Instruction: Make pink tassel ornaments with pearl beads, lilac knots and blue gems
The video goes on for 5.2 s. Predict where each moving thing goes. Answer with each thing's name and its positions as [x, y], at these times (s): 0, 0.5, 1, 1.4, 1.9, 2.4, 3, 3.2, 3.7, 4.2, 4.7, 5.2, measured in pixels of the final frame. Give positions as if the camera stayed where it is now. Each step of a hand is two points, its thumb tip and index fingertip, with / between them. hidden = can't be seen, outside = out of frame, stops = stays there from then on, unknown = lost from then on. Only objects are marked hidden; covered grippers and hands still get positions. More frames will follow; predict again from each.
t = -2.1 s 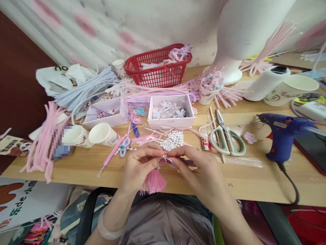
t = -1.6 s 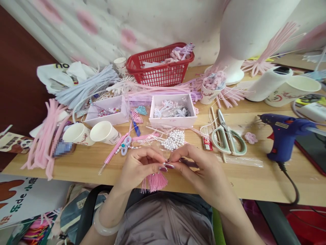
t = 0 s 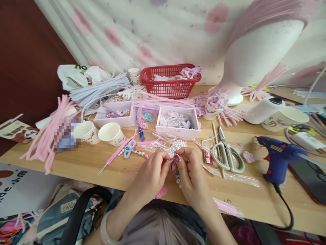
pink tassel ornament with pearls, lilac knot and blue gem: [178, 177] [178, 177] [180, 178] [184, 168] [186, 173] [180, 170] [167, 177] [167, 178] [170, 188] [171, 189] [169, 190] [166, 189]
left hand: [167, 161]/[171, 164] [167, 161]/[174, 161] [165, 158]/[169, 161] [180, 170]/[184, 158] [189, 165]/[193, 170] [179, 160]/[180, 168] [173, 153]/[174, 161] [177, 156]/[177, 162] [180, 164]/[180, 171] [182, 166]/[183, 173] [181, 169]/[179, 178] [181, 171]/[181, 177]
right hand: [178, 157]/[175, 156] [177, 155]/[177, 156] [182, 151]/[180, 157] [194, 147]/[189, 143] [191, 148]/[193, 141] [186, 149]/[190, 145] [183, 153]/[188, 150] [182, 156]/[189, 150] [186, 166]/[197, 154] [185, 167]/[196, 156] [184, 169]/[196, 161] [182, 174]/[193, 166]

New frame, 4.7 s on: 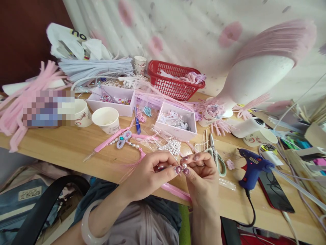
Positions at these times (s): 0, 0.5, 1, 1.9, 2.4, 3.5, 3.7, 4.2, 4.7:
pink tassel ornament with pearls, lilac knot and blue gem: [166, 185] [162, 184] [160, 185] [166, 183] [168, 185] [169, 185] [169, 185] [170, 189] [169, 193]
left hand: [181, 167]/[176, 175] [180, 169]/[177, 174] [176, 172]/[178, 178] [177, 166]/[177, 173] [176, 169]/[179, 174] [177, 169]/[181, 177] [177, 170]/[181, 177] [180, 173]/[184, 180] [174, 167]/[182, 175]
right hand: [184, 167]/[196, 161] [181, 172]/[193, 165] [179, 174]/[188, 170] [181, 167]/[186, 164] [184, 169]/[191, 166] [186, 169]/[192, 167] [187, 170]/[193, 167] [189, 172]/[196, 168] [182, 170]/[188, 168]

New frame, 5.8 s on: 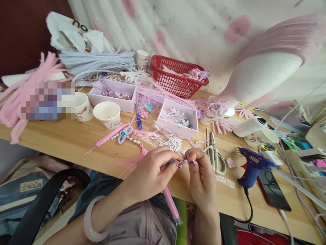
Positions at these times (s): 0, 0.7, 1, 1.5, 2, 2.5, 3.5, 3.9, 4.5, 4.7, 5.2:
pink tassel ornament with pearls, lilac knot and blue gem: [166, 188] [168, 174] [169, 174] [176, 171] [176, 172] [184, 171] [181, 174] stops
left hand: [178, 163]/[185, 165] [186, 153]/[183, 158] [190, 154]/[188, 157] [185, 149]/[185, 150] [189, 146]/[184, 154] [176, 139]/[179, 143] [176, 141]/[173, 147] [178, 145]/[174, 148] stops
right hand: [193, 157]/[188, 165] [202, 149]/[191, 146] [184, 156]/[183, 154] [186, 155]/[181, 157] [185, 155]/[180, 158] [182, 152]/[182, 152] [173, 156]/[171, 158] stops

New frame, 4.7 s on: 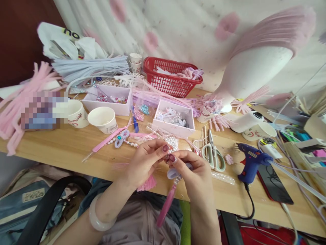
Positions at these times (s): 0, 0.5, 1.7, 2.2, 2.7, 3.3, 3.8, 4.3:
pink tassel ornament with pearls, lilac knot and blue gem: [176, 176] [175, 176] [173, 173] [173, 172] [173, 173] [173, 173] [171, 171] [157, 132]
left hand: [172, 146]/[169, 149] [171, 148]/[169, 149] [169, 145]/[167, 146] [169, 146]/[166, 138] [167, 148]/[167, 135] [170, 155]/[172, 150] [155, 154]/[163, 151] [146, 126]/[150, 127]
right hand: [169, 156]/[169, 159] [167, 156]/[167, 159] [170, 153]/[170, 153] [172, 154]/[179, 154] [171, 157]/[176, 159] [172, 158]/[177, 161] [167, 159]/[169, 160] [163, 123]/[159, 128]

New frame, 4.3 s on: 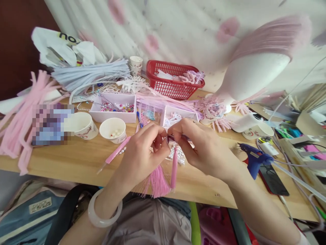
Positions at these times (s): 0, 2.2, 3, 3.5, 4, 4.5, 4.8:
pink tassel ornament with pearls, lilac knot and blue gem: [175, 146] hidden [156, 153] stops
right hand: [180, 137]/[178, 144] [221, 128]/[220, 132] [170, 161]/[164, 159] [171, 162]/[160, 158] stops

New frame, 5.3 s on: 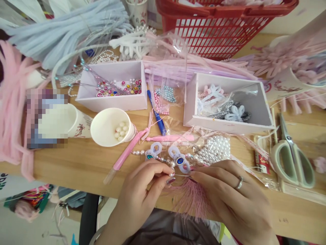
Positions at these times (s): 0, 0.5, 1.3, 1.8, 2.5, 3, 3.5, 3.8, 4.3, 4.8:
pink tassel ornament with pearls, lilac knot and blue gem: [180, 161] [180, 161] [181, 163] [191, 173] [222, 204] [241, 244] hidden [177, 175] hidden hidden

